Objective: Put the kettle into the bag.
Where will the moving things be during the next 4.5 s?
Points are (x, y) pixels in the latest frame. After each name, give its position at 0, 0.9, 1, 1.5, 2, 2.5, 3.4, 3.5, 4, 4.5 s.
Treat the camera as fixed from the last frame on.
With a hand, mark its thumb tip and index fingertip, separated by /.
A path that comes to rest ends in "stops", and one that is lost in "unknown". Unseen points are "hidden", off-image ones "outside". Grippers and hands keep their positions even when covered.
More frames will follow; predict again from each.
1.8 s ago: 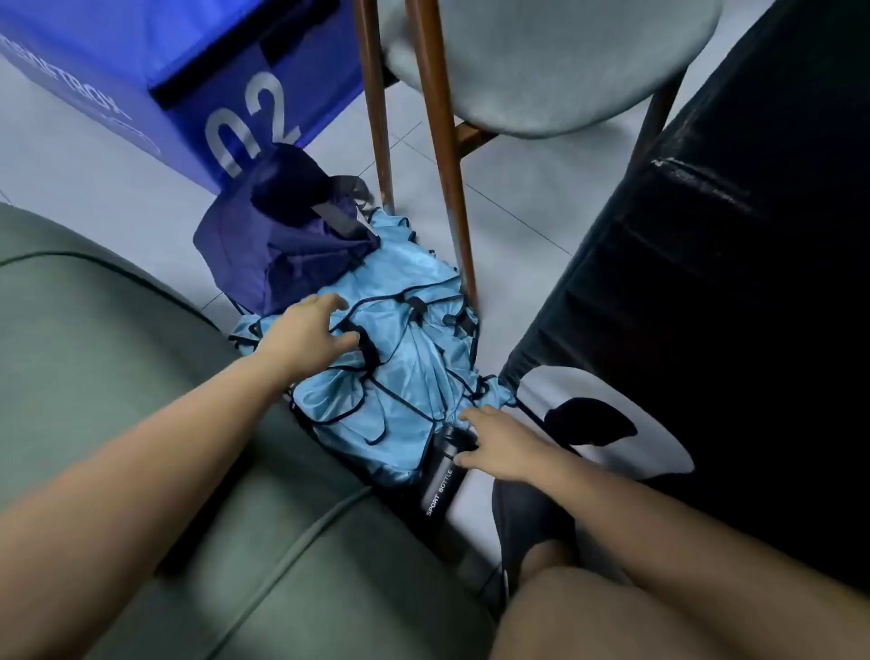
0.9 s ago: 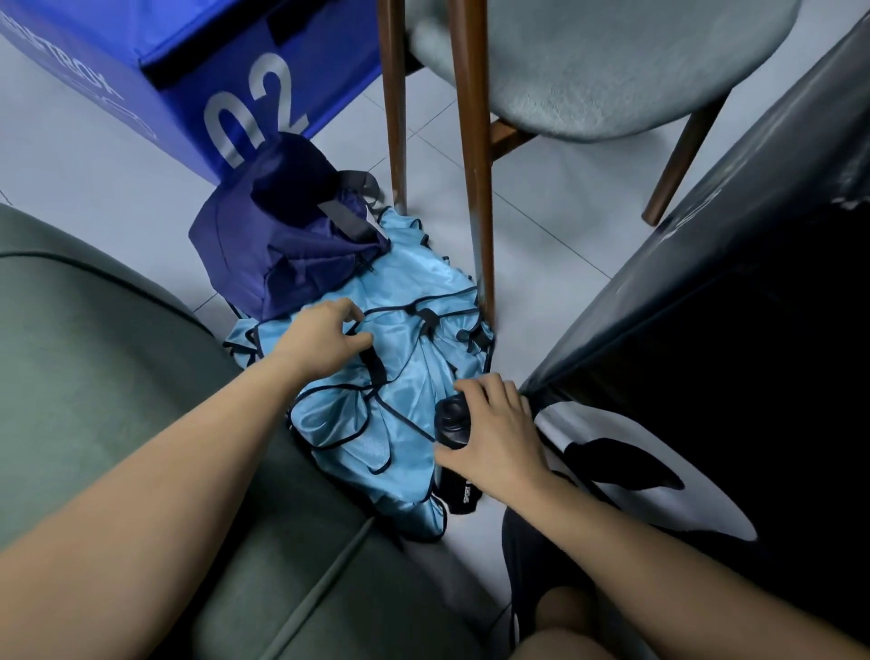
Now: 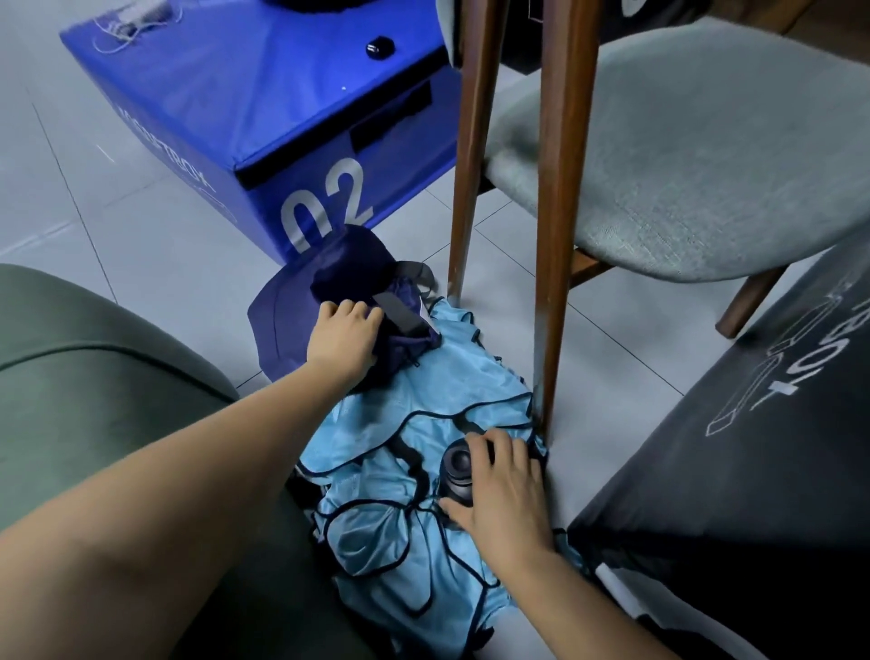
black sport bottle: (459, 476) (495, 509) (579, 639) hidden hidden hidden hidden hidden hidden hidden
navy duffel bag: (340, 310) (274, 309) (260, 300) hidden hidden hidden outside outside stops
left hand: (366, 361)/(366, 329) (202, 163)/(170, 149) (131, 81)/(79, 52) unknown
right hand: (438, 504)/(470, 442) (439, 482)/(516, 322) (442, 535)/(559, 283) unknown

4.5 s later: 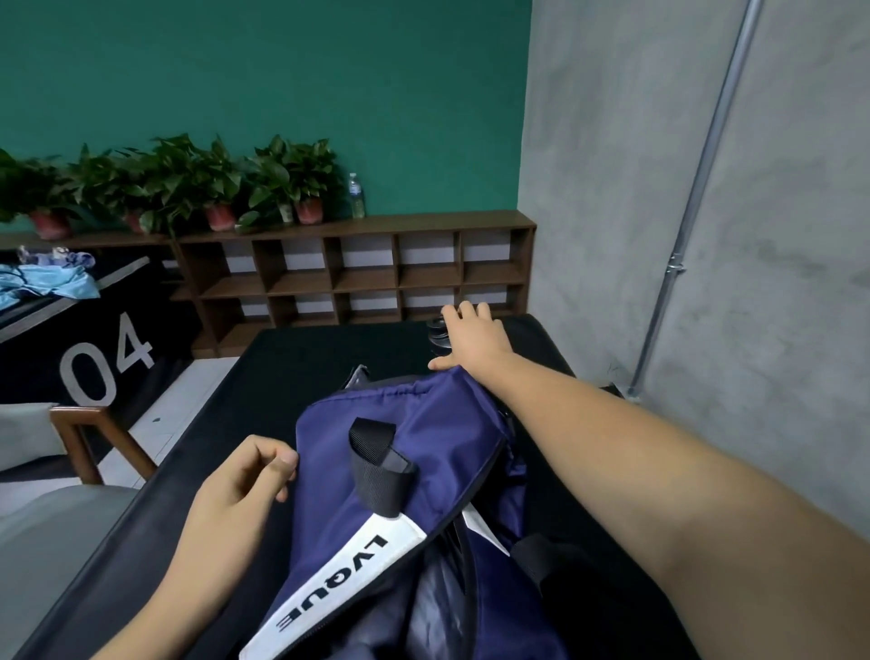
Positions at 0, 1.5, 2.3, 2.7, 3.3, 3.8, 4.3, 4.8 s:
black sport bottle: (443, 340) (465, 397) stops
navy duffel bag: (408, 531) (417, 609) outside outside (584, 635) outside outside (725, 632)
left hand: (290, 456)/(298, 475) (378, 504)/(354, 508) (371, 474)/(336, 525) (346, 503)/(311, 558) (316, 375)/(295, 427) (404, 572)/(367, 564) (446, 622)/(432, 627) (494, 462)/(528, 434)
right hand: (430, 366)/(448, 315) (468, 563)/(511, 549) outside/(504, 645) outside/(473, 615) (815, 354)/(855, 433) outside (807, 535)/outside outside

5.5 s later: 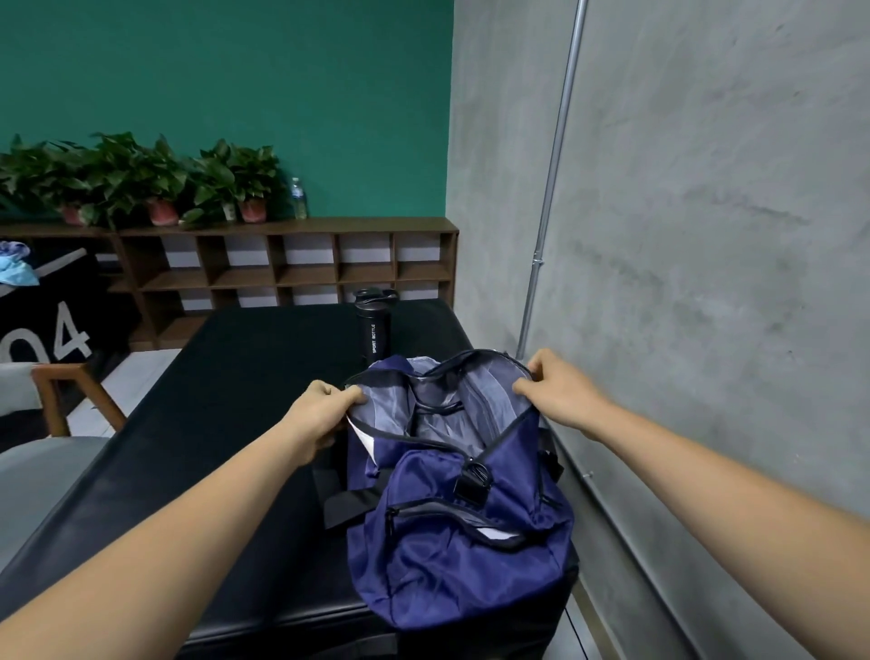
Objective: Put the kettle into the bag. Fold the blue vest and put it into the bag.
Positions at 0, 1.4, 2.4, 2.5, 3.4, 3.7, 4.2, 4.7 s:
navy duffel bag: (455, 487) (457, 489) (438, 503) (438, 503) hidden hidden hidden hidden
left hand: (369, 393)/(343, 403) (443, 465)/(436, 431) (294, 526)/(300, 500) (221, 557)/(230, 530) outside outside outside outside
right hand: (517, 383)/(531, 381) (461, 516)/(475, 474) (358, 524)/(371, 476) (294, 541)/(304, 496) outside outside outside outside

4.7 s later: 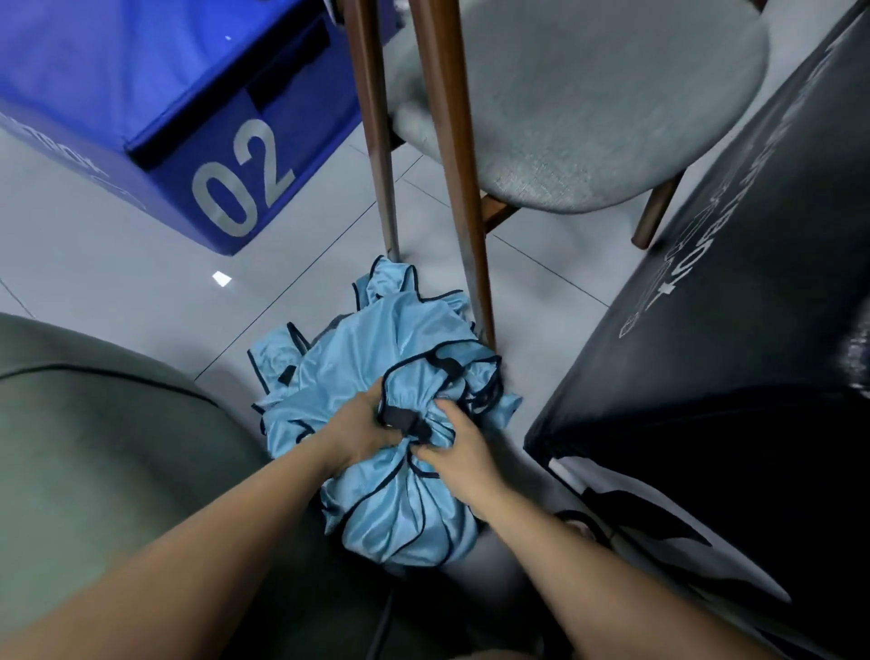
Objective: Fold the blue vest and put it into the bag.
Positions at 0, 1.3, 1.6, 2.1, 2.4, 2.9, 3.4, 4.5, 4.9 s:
pile of light blue vests: (391, 415) outside hidden outside outside (560, 61) (588, 57) stops
light blue vest with black trim: hidden (371, 289) (371, 289) (371, 289) (371, 289) (371, 289) (371, 289) (361, 392) (375, 400)
gray cloth with plaid patch: hidden (334, 332) (334, 332) (334, 332) (334, 332) (334, 332) (334, 332) (334, 332) (349, 349)

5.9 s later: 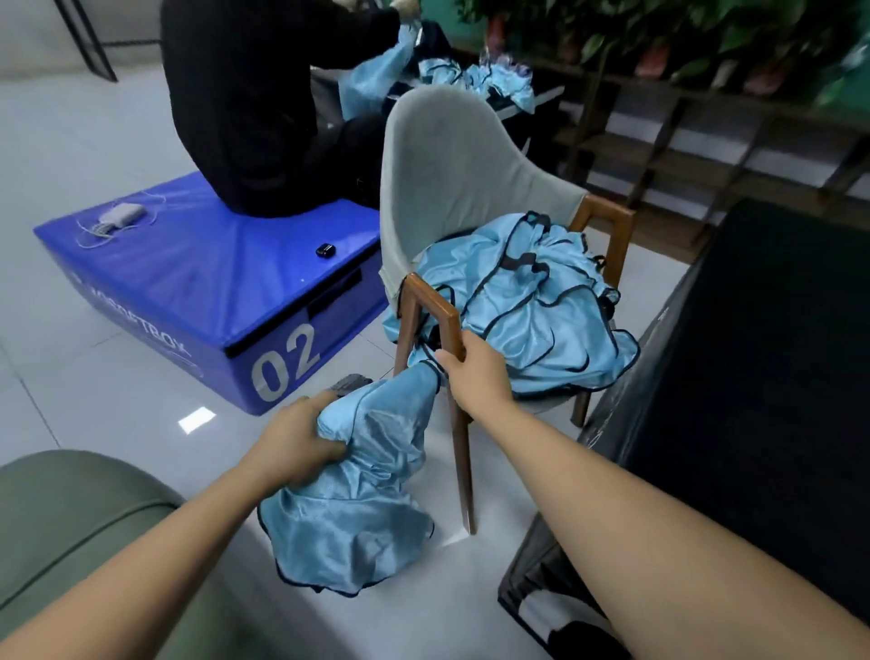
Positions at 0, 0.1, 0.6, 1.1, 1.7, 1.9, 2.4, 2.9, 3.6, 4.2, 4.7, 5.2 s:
light blue vest with black trim: (356, 483) (343, 470) (307, 365) (427, 222) (508, 318) (492, 340) (496, 367) (515, 388) (612, 547) hidden hidden hidden
gray cloth with plaid patch: (349, 384) (335, 359) (283, 162) outside (511, 166) (500, 225) hidden hidden (510, 490) stops
gray chair with wooden legs: (489, 265) (493, 264) (485, 284) (495, 361) (455, 354) (450, 356) (432, 360) (413, 372) stops
left hand: (347, 453)/(356, 403) (335, 436)/(344, 382) (291, 292)/(297, 231) (383, 65)/outside (473, 264)/(471, 218) (476, 307)/(469, 264) (505, 356)/(476, 281) (457, 431)/(418, 374) (523, 328)/(499, 294) unknown
right hand: (441, 349)/(447, 353) (440, 353)/(450, 356) (420, 406)/(425, 397) (396, 474)/(398, 456) (389, 501)/(402, 498) (386, 507)/(400, 501) (389, 546)/(390, 515) (531, 574)/(511, 554) outside unknown

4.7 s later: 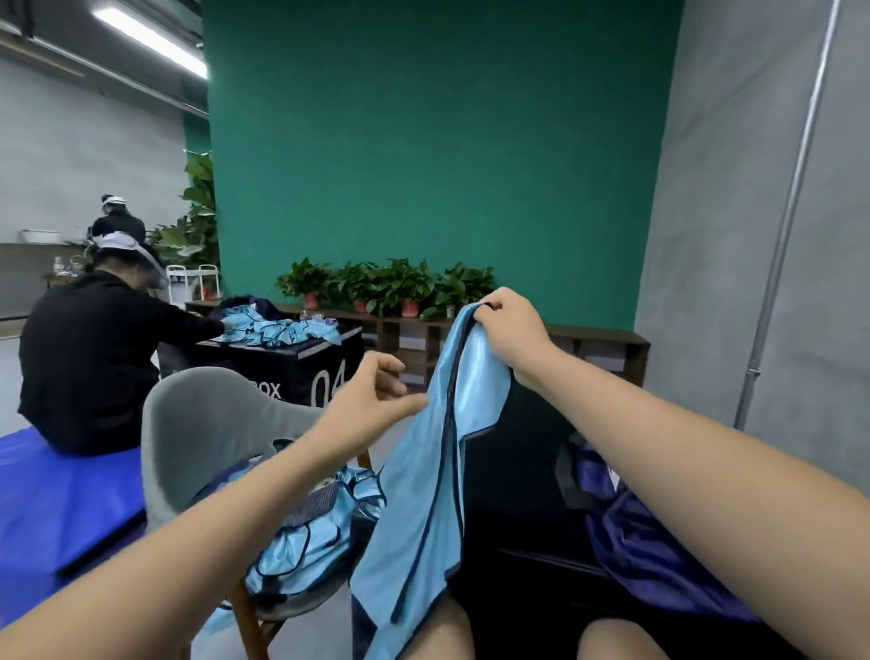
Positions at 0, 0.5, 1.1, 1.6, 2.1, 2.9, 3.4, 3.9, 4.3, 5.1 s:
light blue vest with black trim: (435, 469) (515, 469) (484, 569) (490, 559) (496, 534) (504, 528) (481, 504) (467, 461) (467, 477) (466, 463)
left hand: (428, 395)/(404, 373) (451, 521)/(444, 524) (458, 397)/(456, 400) (470, 405)/(473, 407) (388, 550)/(387, 551) (420, 560)/(413, 570) (407, 406)/(414, 417) (418, 357)/(420, 361) (436, 400)/(427, 397) (425, 491)/(412, 473)
right hand: (482, 308)/(479, 316) (571, 301)/(568, 306) (524, 452)/(528, 454) (516, 426)/(509, 427) (516, 380)/(509, 383) (515, 365)/(514, 371) (544, 363)/(541, 367) (537, 364)/(543, 364) (527, 403)/(535, 401) (498, 494)/(520, 479)

